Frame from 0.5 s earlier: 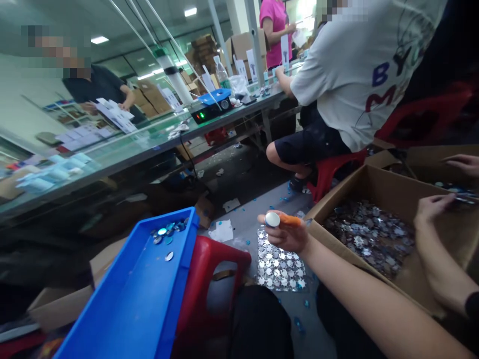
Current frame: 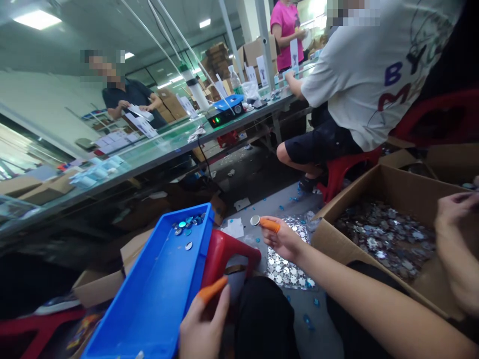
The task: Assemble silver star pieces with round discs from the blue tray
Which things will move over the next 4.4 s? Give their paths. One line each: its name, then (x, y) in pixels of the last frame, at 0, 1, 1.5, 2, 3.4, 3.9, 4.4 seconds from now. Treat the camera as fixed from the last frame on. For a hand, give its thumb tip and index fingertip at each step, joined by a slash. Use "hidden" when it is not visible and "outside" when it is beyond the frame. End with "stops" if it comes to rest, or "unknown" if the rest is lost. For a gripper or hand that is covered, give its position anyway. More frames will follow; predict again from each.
round mirror disc: (255, 220) (245, 240) (271, 239) (257, 247) hidden hidden (286, 228)
left hand: (229, 290)/(223, 285) (238, 250)/(234, 250) unknown
right hand: (262, 225)/(262, 222) (252, 242)/(253, 242) (282, 235)/(274, 239) (259, 254)/(260, 251) (339, 221)/(341, 222) (338, 222)/(341, 221) (361, 199)/(355, 200)

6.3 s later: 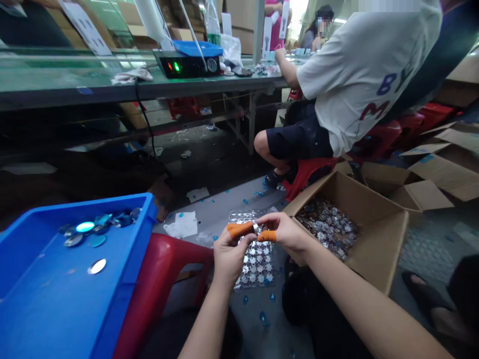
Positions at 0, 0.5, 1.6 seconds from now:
right hand: (256, 241)/(253, 225) (256, 237)/(252, 228) (267, 232)/(257, 233)

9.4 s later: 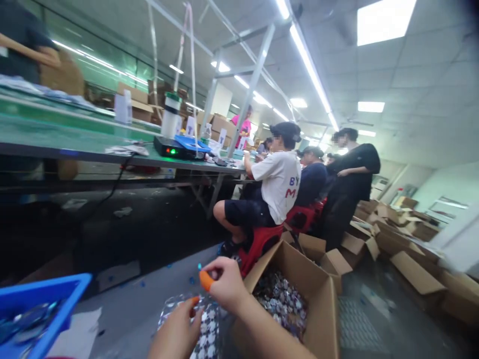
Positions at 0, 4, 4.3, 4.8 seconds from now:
right hand: (198, 284)/(197, 280) (223, 281)/(223, 279) (226, 279)/(223, 279) (225, 284)/(221, 285)

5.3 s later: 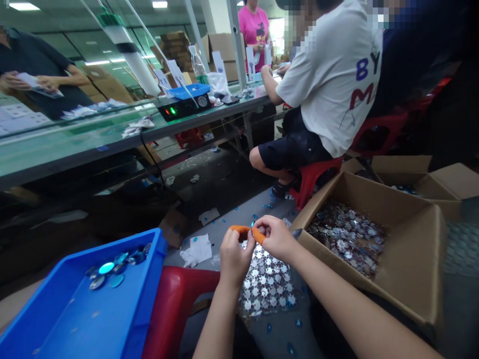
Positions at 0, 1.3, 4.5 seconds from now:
right hand: (253, 235)/(254, 233) (251, 236)/(255, 232) (321, 244)/(322, 241)

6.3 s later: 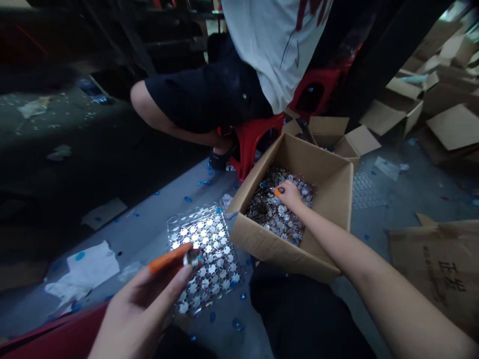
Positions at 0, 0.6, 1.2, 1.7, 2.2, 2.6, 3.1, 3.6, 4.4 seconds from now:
round mirror disc: (192, 258) (101, 330) (62, 358) (116, 333) (131, 311) (75, 338) outside outside outside
silver star piece: (281, 189) (151, 284) (88, 311) (134, 284) (137, 302) (81, 330) outside outside outside
left hand: (188, 268)/(185, 250) (115, 352)/(65, 319) outside/(39, 337) (120, 348)/(110, 330) (124, 339)/(119, 302) outside/(45, 337) outside outside unknown
right hand: (279, 191)/(276, 190) (171, 284)/(171, 282) (103, 335)/(107, 332) (144, 305)/(136, 310) (129, 302)/(148, 284) outside/(106, 298) outside/(82, 336) outside/(113, 327) unknown

